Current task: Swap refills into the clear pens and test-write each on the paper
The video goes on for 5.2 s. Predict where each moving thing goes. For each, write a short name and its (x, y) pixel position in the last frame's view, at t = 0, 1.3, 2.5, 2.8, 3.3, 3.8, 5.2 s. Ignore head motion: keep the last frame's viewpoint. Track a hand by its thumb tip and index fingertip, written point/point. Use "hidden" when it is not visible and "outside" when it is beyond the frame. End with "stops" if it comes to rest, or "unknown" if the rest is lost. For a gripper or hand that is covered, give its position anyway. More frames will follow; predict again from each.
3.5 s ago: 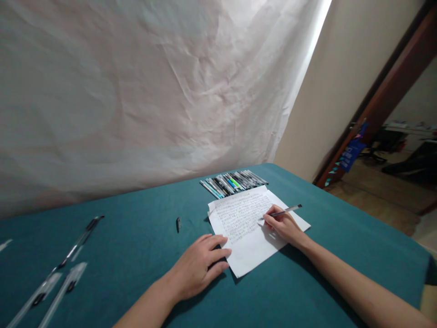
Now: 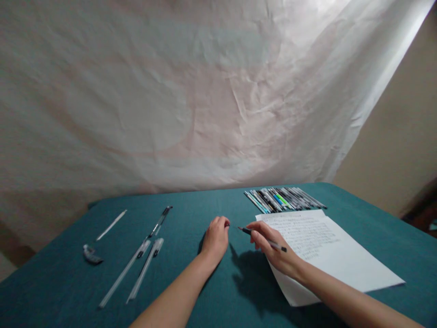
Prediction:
clear pen with black grip: (259, 237) (257, 251) (247, 225) (293, 189) (312, 198) (316, 205) (316, 205)
black pen cap: (226, 224) (238, 230) (233, 220) (280, 179) hidden hidden hidden
frosted clear pen barrel: (142, 273) (142, 273) (142, 273) (142, 273) (142, 273) (142, 273) (157, 253)
left hand: (229, 228)/(232, 226) (235, 222)/(234, 221) (226, 216)/(222, 215) (228, 216)/(226, 216) (231, 216)/(228, 215) (233, 220)/(230, 218) (164, 249)/(164, 241)
right hand: (254, 234)/(247, 232) (252, 251)/(242, 242) (262, 230)/(261, 233) (302, 197)/(302, 199) (322, 202)/(320, 205) (286, 199)/(283, 195) (233, 275)/(226, 280)

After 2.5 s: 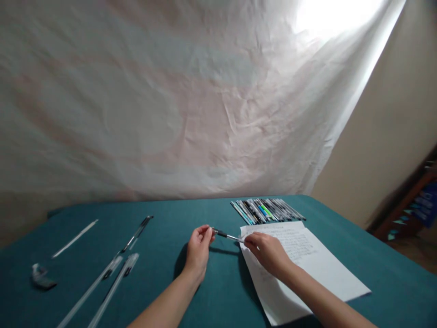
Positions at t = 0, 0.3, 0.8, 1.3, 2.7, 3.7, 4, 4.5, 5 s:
clear pen with black grip: (232, 238) (277, 201) (294, 210) (298, 217) stops
black pen cap: (218, 232) (265, 191) hidden hidden hidden hidden hidden hidden hidden
frosted clear pen barrel: (109, 293) (109, 293) (109, 293) (109, 293) (130, 272) (171, 287) (176, 282) (171, 266) (170, 249)
clear pen cap: (132, 261) (132, 261) (132, 261) (132, 261) hidden (189, 254) (194, 251) (198, 255) (198, 255)
left hand: (211, 228)/(208, 227) (213, 228)/(212, 227) (216, 228)/(214, 227) (218, 232)/(216, 230) (140, 266)/(140, 257) (189, 261)/(185, 263) (193, 257)/(191, 258) (191, 235)/(192, 240) (188, 226)/(192, 228)
right hand: (247, 242)/(246, 246) (286, 209)/(286, 211) (303, 214)/(302, 217) (270, 211)/(268, 207) (214, 295)/(207, 301) (199, 291)/(189, 292) (184, 288)/(173, 293) (168, 302)/(156, 301) (171, 298)/(167, 294)

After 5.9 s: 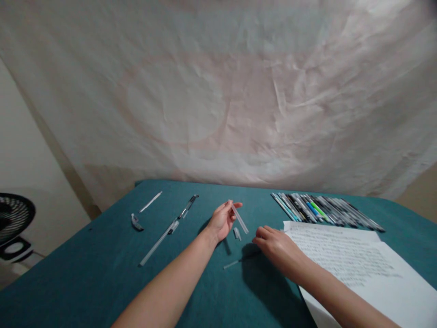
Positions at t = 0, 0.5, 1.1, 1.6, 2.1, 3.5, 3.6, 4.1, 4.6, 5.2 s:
frosted clear pen barrel: (238, 217) (235, 215) (236, 210) (238, 210) (239, 206) (248, 210) stops
thin black ink refill: (240, 261) (232, 264) (268, 218) (269, 219) (253, 206) hidden hidden hidden hidden hidden
small black pen end plug: hidden hidden (257, 245) (257, 245) (257, 245) (268, 216) stops
right hand: (260, 245)/(259, 249) (241, 269)/(237, 266) (274, 226)/(274, 222) (273, 226)/(274, 221) (258, 234)/(257, 223) (269, 219)/(267, 218) (269, 219)/(266, 217) (269, 217)/(263, 212) (268, 219)/(264, 215) (268, 219)/(266, 216)

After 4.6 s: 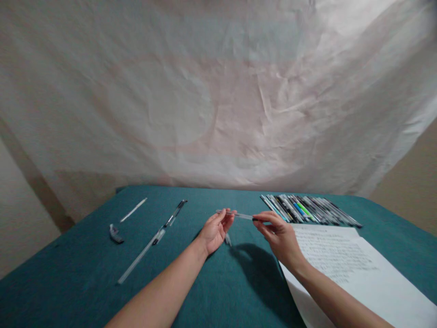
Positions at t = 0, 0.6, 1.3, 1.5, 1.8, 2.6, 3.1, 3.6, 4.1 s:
frosted clear pen barrel: (237, 215) (237, 215) (238, 214) (240, 215) (239, 215) (238, 214) (243, 211) (314, 211) (399, 269)
small black pen end plug: (255, 219) (256, 219) (258, 221) (259, 223) (258, 221) (256, 219) (264, 214) (351, 215) outside
left hand: (225, 211)/(228, 212) (226, 211)/(229, 211) (228, 210)/(232, 211) (229, 211)/(232, 211) (229, 210)/(232, 211) (228, 211)/(231, 210) (232, 211)/(236, 208) (300, 284)/(306, 277) (306, 311)/(316, 300)
right hand: (257, 224)/(254, 220) (257, 223)/(255, 221) (258, 221)/(259, 224) (262, 218)/(258, 232) (261, 219)/(258, 233) (260, 220)/(257, 232) (257, 224)/(257, 217) (303, 209)/(292, 210) (366, 262)/(363, 266)

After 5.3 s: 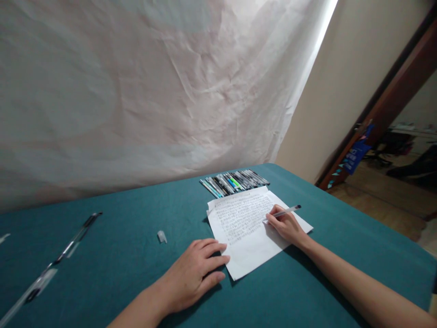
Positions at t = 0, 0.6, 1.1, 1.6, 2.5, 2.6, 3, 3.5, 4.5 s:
frosted clear pen barrel: (283, 213) (282, 213) (283, 214) (283, 213) (261, 217) (258, 217) (187, 216) (188, 222) (188, 225)
small black pen end plug: (298, 207) (297, 205) (299, 207) (299, 207) (279, 225) (276, 228) (208, 218) stops
clear pen cap: (162, 236) (162, 236) (162, 236) (162, 236) (161, 242) (157, 239) (163, 233) (163, 227) (168, 232)
left hand: (222, 278)/(234, 262) (222, 278)/(233, 262) (223, 278)/(234, 262) (223, 278)/(233, 262) (154, 252)/(165, 239) (156, 247)/(161, 243) (166, 240)/(167, 234) (161, 232)/(164, 228) (169, 236)/(172, 233)

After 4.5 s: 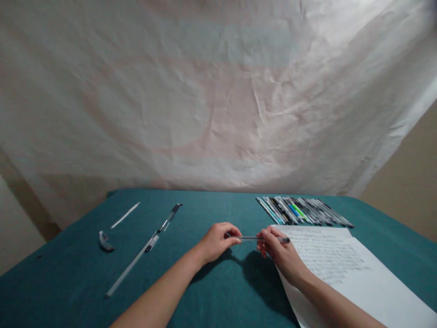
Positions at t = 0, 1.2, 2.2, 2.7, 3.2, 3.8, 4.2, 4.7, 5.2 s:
frosted clear pen barrel: (259, 238) (257, 208) hidden hidden hidden hidden hidden hidden hidden
clear pen cap: (234, 236) (247, 199) hidden hidden hidden hidden hidden hidden hidden
clear pen barrel with dark grip: (168, 220) (168, 220) (163, 229) (194, 228) (226, 226) (227, 223) (226, 224) (224, 224) (234, 223)
ink refill with black end: hidden hidden hidden hidden hidden (230, 242) (232, 233) (235, 234) (254, 228)
left hand: (241, 241)/(242, 240) (219, 218)/(218, 212) (182, 212)/(185, 202) (189, 216)/(194, 216) (233, 240)/(236, 235) (226, 232)/(230, 216) (234, 240)/(229, 223) (225, 239)/(225, 223) (250, 235)/(242, 218)
right hand: (264, 231)/(261, 242) (265, 215)/(269, 219) (239, 249)/(238, 250) (242, 248)/(238, 250) (246, 245)/(242, 247) (246, 244)/(242, 245) (246, 243)/(242, 245) (246, 244)/(242, 245) (260, 218)/(257, 226)

